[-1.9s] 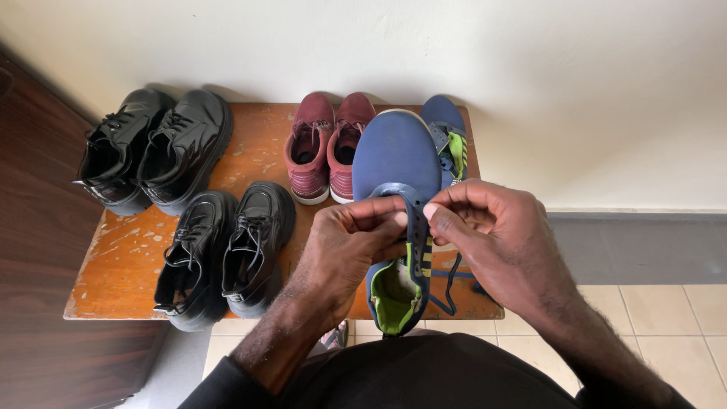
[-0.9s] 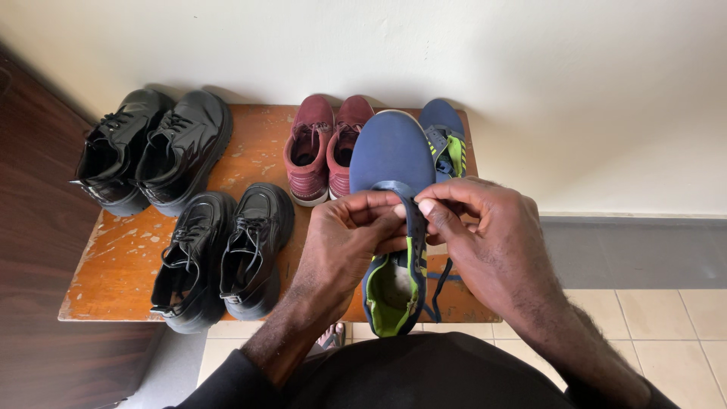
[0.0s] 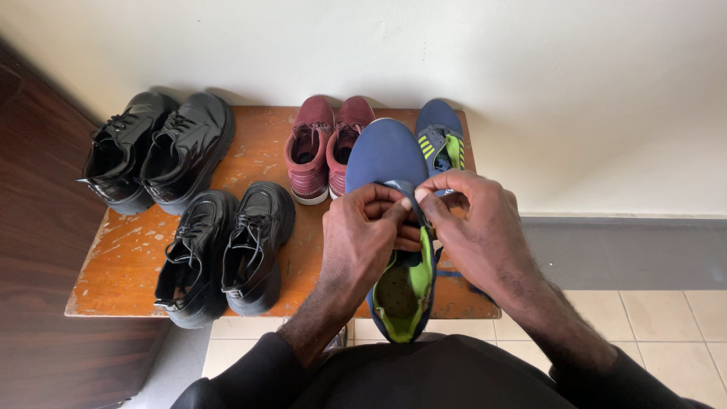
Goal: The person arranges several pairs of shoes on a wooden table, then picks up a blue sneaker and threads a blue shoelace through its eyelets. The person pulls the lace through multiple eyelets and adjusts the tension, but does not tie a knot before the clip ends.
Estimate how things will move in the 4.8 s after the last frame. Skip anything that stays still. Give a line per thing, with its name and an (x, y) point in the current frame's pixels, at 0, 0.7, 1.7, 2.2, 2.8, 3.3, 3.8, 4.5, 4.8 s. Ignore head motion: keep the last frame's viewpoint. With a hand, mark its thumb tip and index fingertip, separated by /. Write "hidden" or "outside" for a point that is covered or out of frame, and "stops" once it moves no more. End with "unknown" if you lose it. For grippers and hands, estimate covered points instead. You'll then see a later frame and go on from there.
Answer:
blue sneaker with lime stripes: (394, 225) (409, 227) (404, 275) (401, 275) (399, 271) (400, 273) (398, 250) (396, 228) (389, 218)
blue shoelace: (449, 273) hidden (454, 300) (446, 283) (433, 265) (435, 280) (423, 270) hidden hidden
left hand: (405, 200)/(406, 204) (395, 209)/(389, 215) (387, 225)/(384, 228) (399, 219)/(394, 229) (387, 254)/(367, 248) (382, 258)/(379, 251) (399, 247)/(390, 242) (365, 198)/(344, 196) (348, 187)/(387, 196)
right hand: (419, 200)/(422, 198) (427, 222)/(439, 219) (409, 252)/(412, 236) (414, 231)/(415, 227) (419, 216)/(415, 222) (408, 242)/(404, 241) (407, 243)/(404, 234) (420, 217)/(407, 215) (417, 207)/(401, 202)

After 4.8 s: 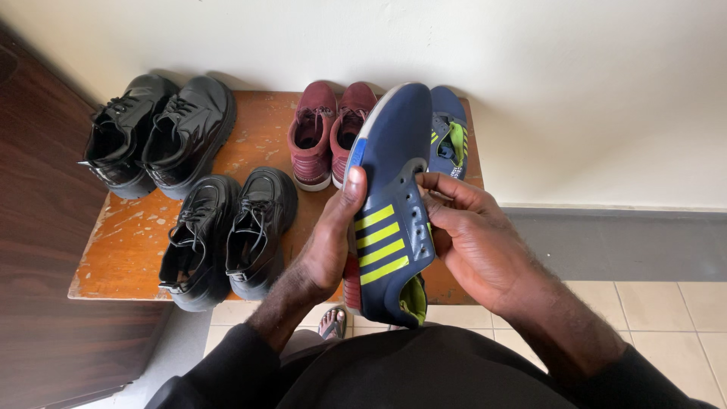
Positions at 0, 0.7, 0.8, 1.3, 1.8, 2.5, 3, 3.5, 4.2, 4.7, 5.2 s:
blue sneaker with lime stripes: (392, 207) (392, 204) (393, 204) (408, 198) (430, 182) (436, 186) (442, 181) (457, 162) (443, 184) stops
blue shoelace: hidden (445, 256) (446, 255) (450, 258) (469, 266) (406, 162) hidden hidden hidden hidden hidden
left hand: (351, 174)/(390, 186) (338, 155)/(389, 174) (340, 153)/(389, 172) (368, 147)/(360, 161) (417, 184)/(381, 146) (383, 166)/(399, 169) (408, 185)/(406, 172) (435, 176)/(433, 170) (407, 162)/(384, 139) (400, 158)/(380, 141) (401, 159)/(381, 140)
right hand: (420, 197)/(404, 191) (418, 194)/(403, 194) (419, 192)/(403, 191) (426, 181)/(411, 181) (431, 159)/(420, 160) (416, 173)/(421, 161) (428, 178)/(430, 166) (450, 168)/(444, 157) (450, 167)/(444, 160) (445, 167)/(440, 154) (455, 166)/(442, 162)

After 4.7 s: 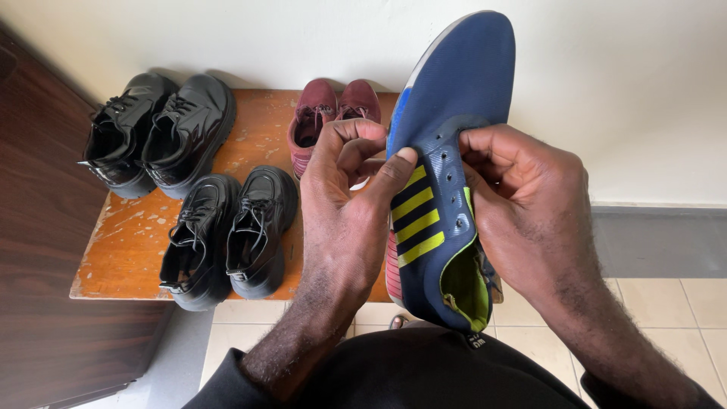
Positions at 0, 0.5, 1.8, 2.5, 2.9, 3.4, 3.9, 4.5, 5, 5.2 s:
blue sneaker with lime stripes: (445, 176) (446, 178) (455, 157) (441, 161) (449, 160) (456, 159) (457, 154) (457, 156) (455, 167) (457, 167)
blue shoelace: hidden hidden hidden (472, 151) (484, 149) (490, 151) (492, 148) hidden hidden hidden
left hand: (403, 156)/(382, 139) (405, 157)/(384, 138) (402, 132)/(403, 148) (383, 149)/(408, 163) (395, 152)/(414, 157) (406, 155)/(423, 160) (415, 152)/(432, 163) (433, 137)/(400, 133) (413, 137)/(383, 135) (414, 138)/(384, 134)
right hand: (449, 164)/(444, 152) (459, 163)/(446, 159) (440, 142)/(433, 127) (432, 155)/(435, 142) (443, 155)/(449, 138) (449, 155)/(454, 142) (453, 148)/(457, 138) (475, 135)/(462, 126) (477, 156)/(460, 143) (481, 162)/(462, 144)

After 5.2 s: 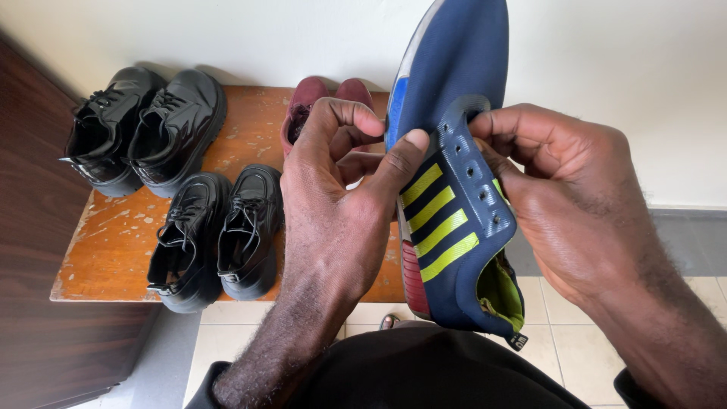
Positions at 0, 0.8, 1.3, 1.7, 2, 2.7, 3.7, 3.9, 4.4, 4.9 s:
blue sneaker with lime stripes: (454, 170) (452, 168) (454, 172) (449, 173) (446, 173) (440, 168) (471, 171) (474, 172) stops
blue shoelace: hidden hidden hidden hidden hidden (450, 135) (434, 137) (427, 142) (427, 148) (437, 148)
left hand: (413, 141)/(382, 137) (411, 142)/(381, 140) (416, 144)/(388, 142) (410, 144)/(379, 144) (412, 141)/(380, 149) (387, 105)/(374, 142) (394, 140)/(422, 172) (398, 138)/(427, 163) (401, 144)/(431, 159) (417, 143)/(429, 168)
right hand: (478, 165)/(459, 148) (491, 170)/(464, 145) (497, 156)/(470, 157) (496, 181)/(463, 158) (474, 161)/(448, 157) (471, 145)/(445, 163) (457, 148)/(447, 140) (451, 155)/(447, 142) (452, 162)/(455, 144) (453, 159)/(458, 144)

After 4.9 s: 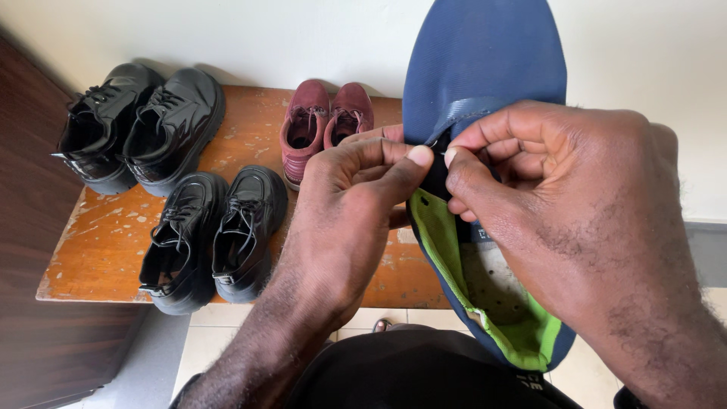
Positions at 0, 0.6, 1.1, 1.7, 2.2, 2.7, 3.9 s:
blue sneaker with lime stripes: (483, 176) (474, 176) (475, 170) (471, 168) (471, 165) (473, 168) (477, 156)
left hand: (424, 148)/(434, 172) (423, 153)/(420, 172) (443, 180)/(429, 166) (447, 184)/(425, 161) (440, 183)/(420, 158) (456, 173)/(408, 142) (456, 175)/(427, 140)
right hand: (458, 164)/(462, 150) (454, 164)/(446, 155) (476, 169)/(465, 153) (482, 170)/(454, 171) (484, 175)/(459, 162) (470, 169)/(450, 161) (470, 150)/(459, 143)

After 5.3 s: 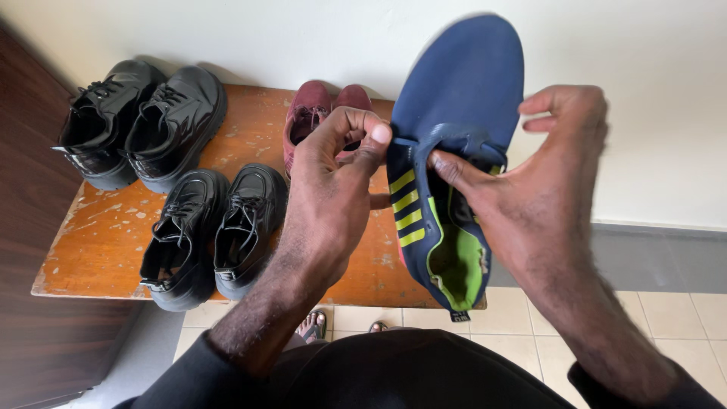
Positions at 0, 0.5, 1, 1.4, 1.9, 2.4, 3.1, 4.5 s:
blue sneaker with lime stripes: (450, 165) (426, 240) (408, 250) (399, 260) (385, 254) (384, 223) (384, 236) (383, 235)
blue shoelace: (407, 142) (376, 187) (381, 201) (375, 200) (418, 216) (420, 191) (476, 94) (464, 34)
left hand: (385, 128)/(392, 144) (347, 166)/(353, 171) (360, 174)/(361, 179) (362, 160)/(360, 163) (363, 128)/(362, 134) (391, 24)/(390, 37) outside (380, 55)/(376, 105)
right hand: (437, 158)/(516, 104) (420, 207)/(438, 191) (410, 221)/(431, 231) (410, 235)/(427, 246) (435, 206)/(445, 226) (434, 172)/(443, 181) (480, 33)/(486, 43) outside

